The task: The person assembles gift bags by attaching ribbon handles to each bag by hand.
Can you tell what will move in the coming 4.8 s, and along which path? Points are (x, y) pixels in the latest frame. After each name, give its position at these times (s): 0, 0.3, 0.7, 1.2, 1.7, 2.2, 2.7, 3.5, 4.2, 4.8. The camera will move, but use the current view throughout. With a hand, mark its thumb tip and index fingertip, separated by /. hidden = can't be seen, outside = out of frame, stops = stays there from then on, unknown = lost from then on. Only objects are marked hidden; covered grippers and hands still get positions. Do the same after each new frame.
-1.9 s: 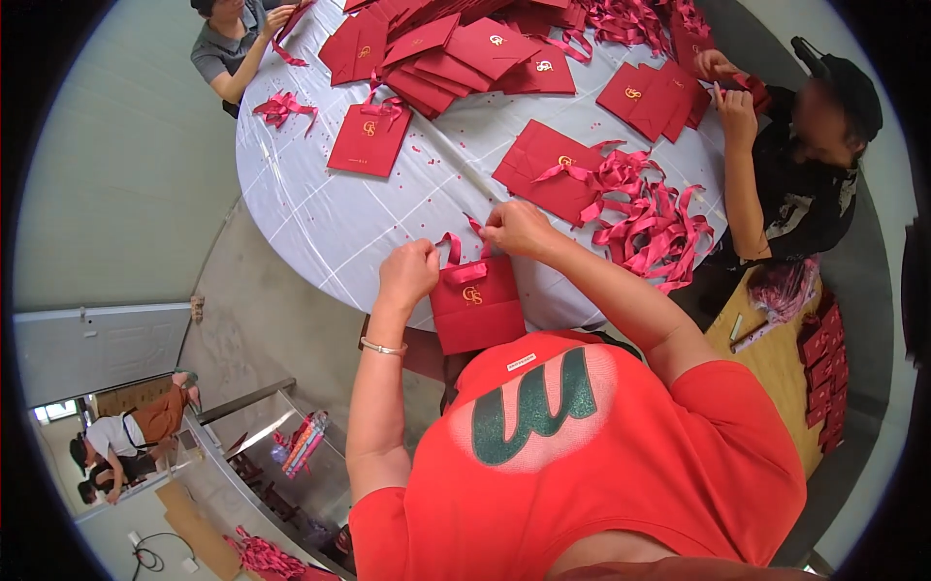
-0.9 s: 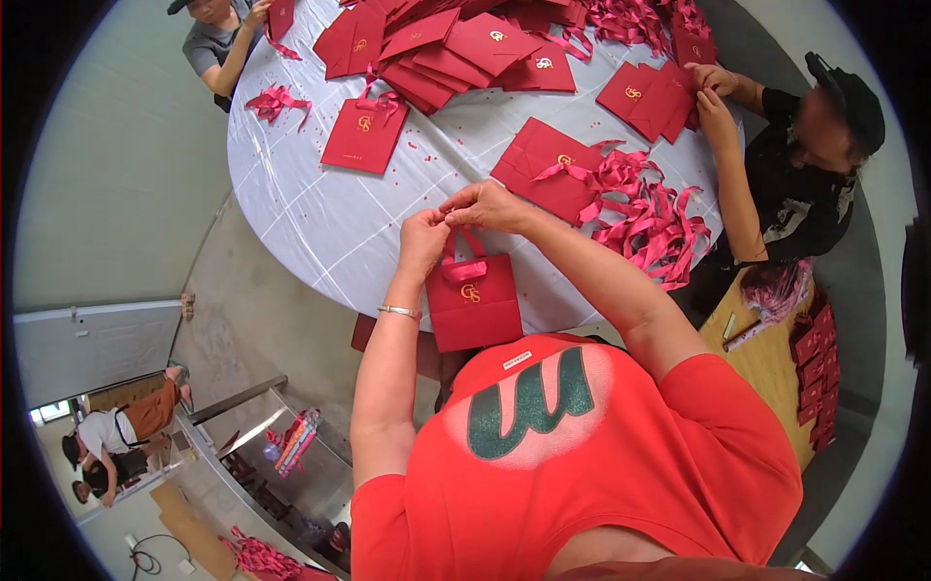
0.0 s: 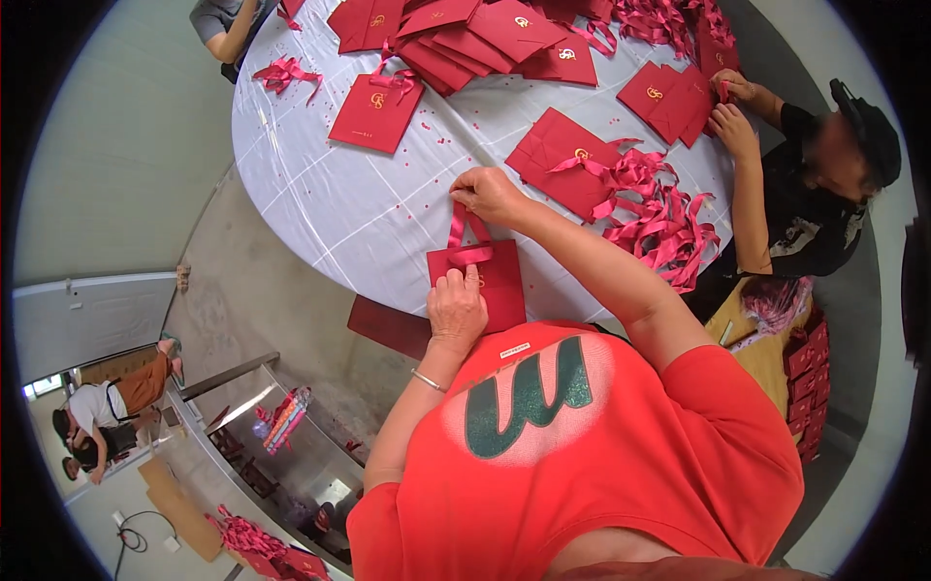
red paper gift bag: (483, 285) (483, 286) (484, 283) (479, 286) (453, 253) (464, 270) (473, 272) (473, 284) (474, 292) (474, 292)
pink satin ribbon: (467, 244) (467, 238) (467, 226) (463, 223) (455, 184) (448, 202) (443, 204) (444, 207) stops
pink satin ribbon: (582, 164) (582, 164) (582, 164) (582, 164) (582, 164) (582, 164) (583, 163) (577, 226) stops
left hand: (473, 289)/(470, 266) (473, 291)/(470, 266) (473, 287)/(469, 270) (490, 296)/(471, 266) (428, 259)/(424, 229) (439, 278)/(416, 266) (462, 260)/(456, 235) (457, 244)/(449, 230) (461, 249)/(467, 248) (462, 245)/(470, 247)
right hand: (455, 196)/(454, 193) (452, 185)/(456, 182) (455, 186)/(465, 178) (500, 251)/(514, 242) (499, 227)/(499, 212) (528, 266)/(531, 252) (583, 198)/(583, 190) (488, 242)/(487, 237) (493, 255)/(490, 249) (486, 254)/(485, 247)

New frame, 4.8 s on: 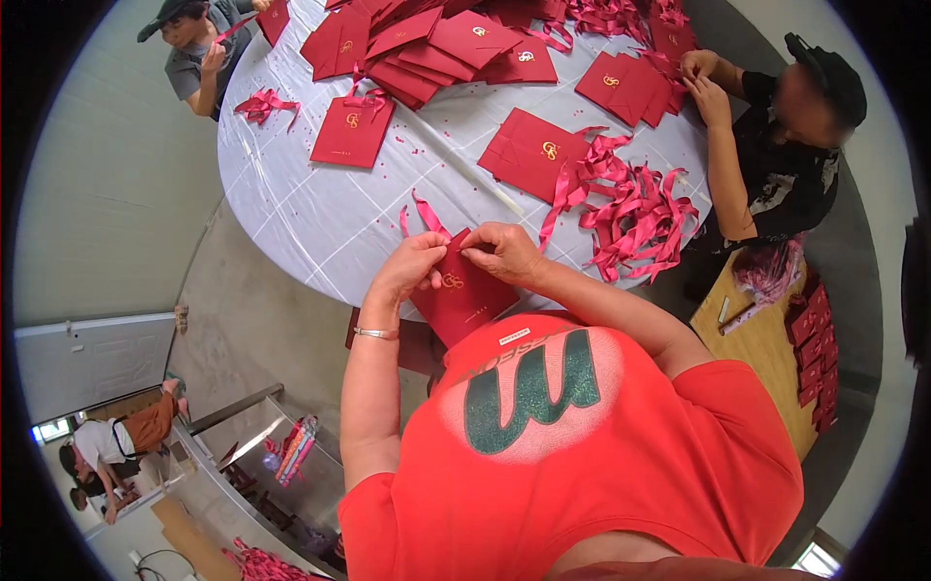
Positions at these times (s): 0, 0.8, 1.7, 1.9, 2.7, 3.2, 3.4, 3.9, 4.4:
pink satin ribbon: (553, 218) (548, 220) (513, 254) (514, 254) (505, 250) (476, 247) (469, 243) (473, 249) (480, 250)
left hand: (445, 247)/(452, 248) (449, 246)/(461, 249) (465, 249)/(457, 249) stops
right hand: (468, 252)/(466, 246) (460, 247)/(466, 242) (466, 247)/(472, 229) (463, 247)/(470, 231) (440, 215)/(446, 213) (418, 192)/(425, 190) (417, 191)/(425, 189) (467, 229)/(468, 217) (501, 250)/(499, 238)

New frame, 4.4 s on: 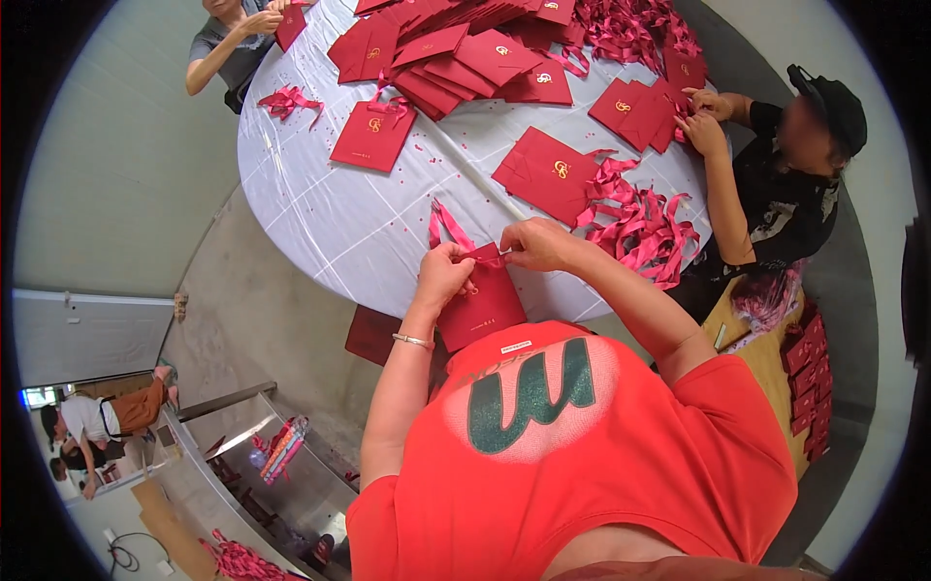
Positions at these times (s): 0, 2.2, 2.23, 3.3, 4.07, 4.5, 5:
pink satin ribbon: (487, 260) (485, 246) (485, 244) (449, 259) (444, 263) stops
left hand: (470, 260)/(470, 259) (430, 275)/(434, 267) (429, 276)/(434, 268) (435, 281)/(442, 275) (434, 277)/(437, 278) stops
right hand: (508, 261)/(507, 250) (494, 245)/(485, 232) (493, 244)/(487, 234) (458, 257)/(456, 253) (455, 266)/(450, 259) stops

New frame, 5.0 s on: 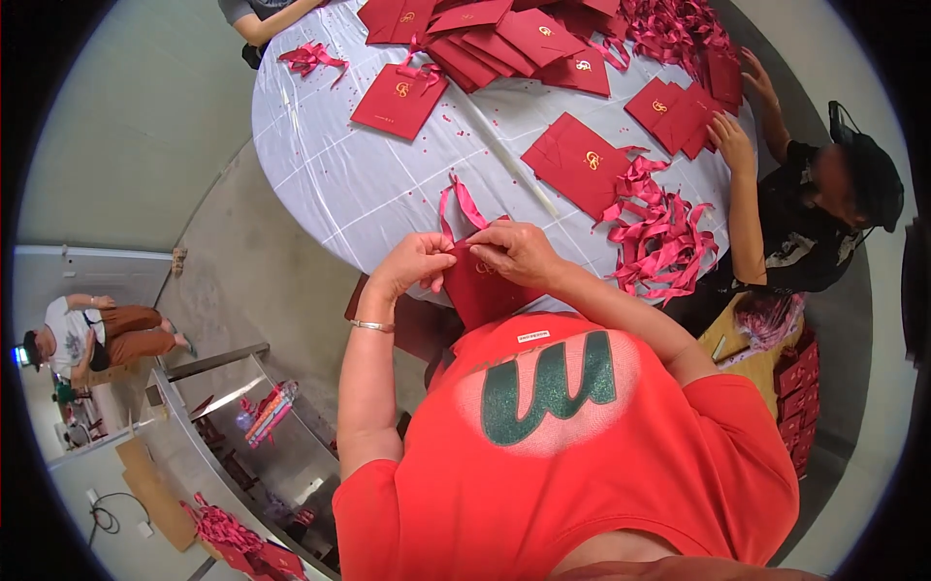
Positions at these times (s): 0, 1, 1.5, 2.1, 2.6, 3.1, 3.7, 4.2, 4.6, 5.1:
pink satin ribbon: (463, 203) (460, 204) (456, 204) (449, 202) (450, 200) (451, 198) (457, 225) (461, 210) stops
pink satin ribbon: (464, 244) (456, 258) hidden hidden hidden (461, 263) (476, 247) (473, 242) (465, 237) hidden
left hand: (454, 259)/(451, 259) (448, 253)/(450, 257) (448, 251)/(455, 251) (452, 255)/(460, 252) (461, 266)/(464, 255) (454, 257)/(450, 250) (456, 263)/(455, 256) (449, 259)/(449, 247) (458, 255)/(455, 244) (463, 252)/(462, 242)
right hand: (477, 250)/(474, 241) (465, 266)/(469, 261) (458, 260)/(462, 258) (462, 245)/(459, 237) (475, 248)/(476, 245) (459, 251)/(449, 245) (447, 188)/(451, 179) (498, 193)/(499, 196) (466, 222)/(472, 219) (468, 240)/(483, 227)

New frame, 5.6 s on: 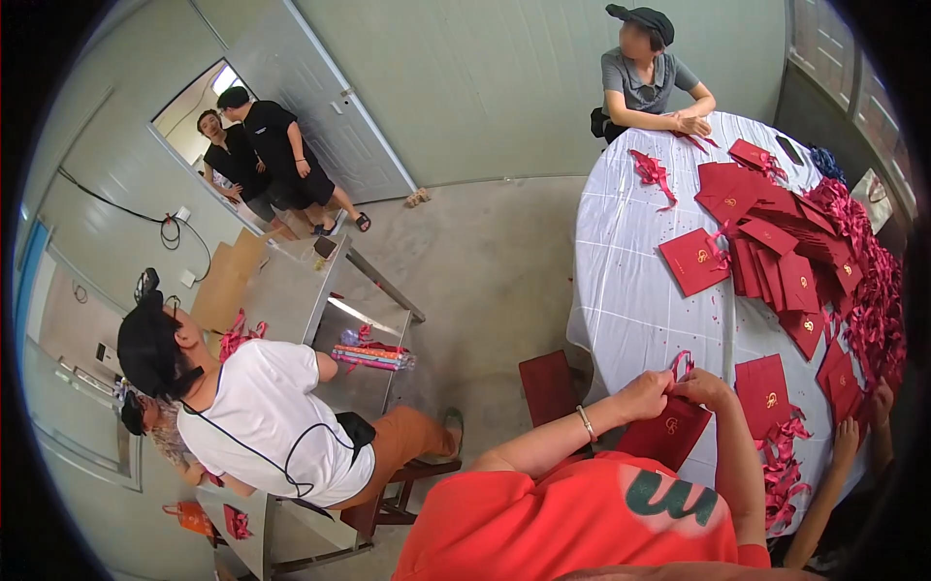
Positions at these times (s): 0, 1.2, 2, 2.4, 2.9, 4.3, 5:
red paper gift bag: (666, 428) (662, 426) (662, 429) (662, 433) (662, 432) (697, 262) (697, 262)
pink satin ribbon: hidden (678, 378) (674, 392) (668, 399) (667, 400) (719, 244) (719, 244)
left hand: (662, 393)/(667, 388) (656, 396)/(659, 381) (664, 389)/(666, 393) (669, 379)/(671, 382) (675, 350)/(675, 353) (646, 353)/(648, 339) (651, 352)/(652, 339)
right hand: (670, 391)/(678, 400) (696, 382)/(703, 370) (697, 399)/(694, 401) (694, 404)/(692, 402) (694, 403)/(692, 402) (743, 373)/(766, 355) (744, 401)/(785, 362)

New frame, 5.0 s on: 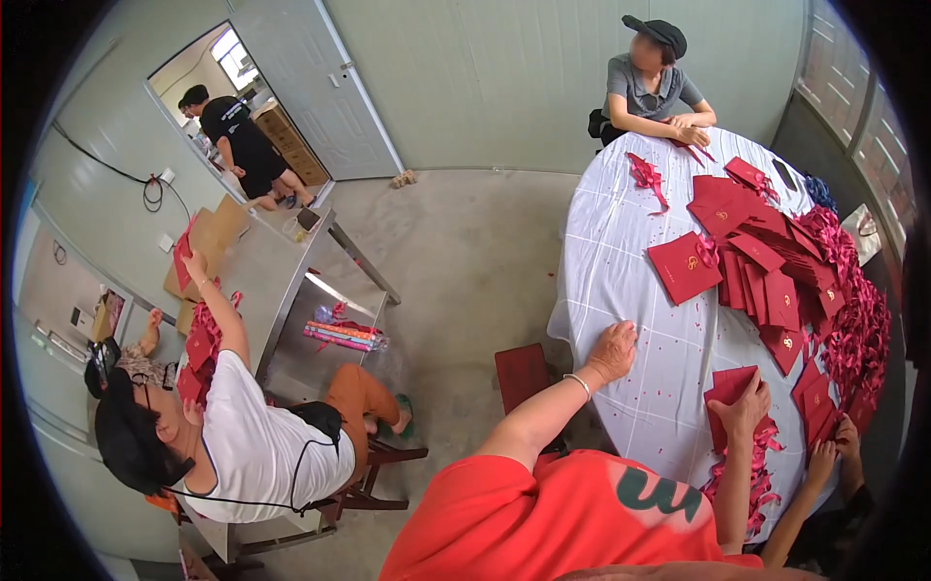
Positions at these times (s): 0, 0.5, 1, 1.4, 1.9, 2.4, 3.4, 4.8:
red paper gift bag: (735, 405) (720, 395) (672, 414) (664, 412) (649, 425) (636, 421) (642, 427) (627, 426)
pink satin ribbon: hidden hidden hidden hidden hidden (748, 437) (717, 436) (719, 440)
left hand: (631, 349)/(633, 336) (659, 351)/(662, 337) (657, 370)/(667, 357) (645, 371)/(656, 359) (651, 392)/(647, 388) (641, 383)/(640, 383) (645, 397)/(651, 398) (652, 403)/(649, 401)
right hand: (720, 404)/(763, 369) (722, 381)/(735, 365) (694, 395)/(691, 384) (675, 410)/(679, 389) (676, 403)/(678, 389) (716, 450)/(718, 444) (660, 398)/(658, 397) (678, 390)/(679, 384)

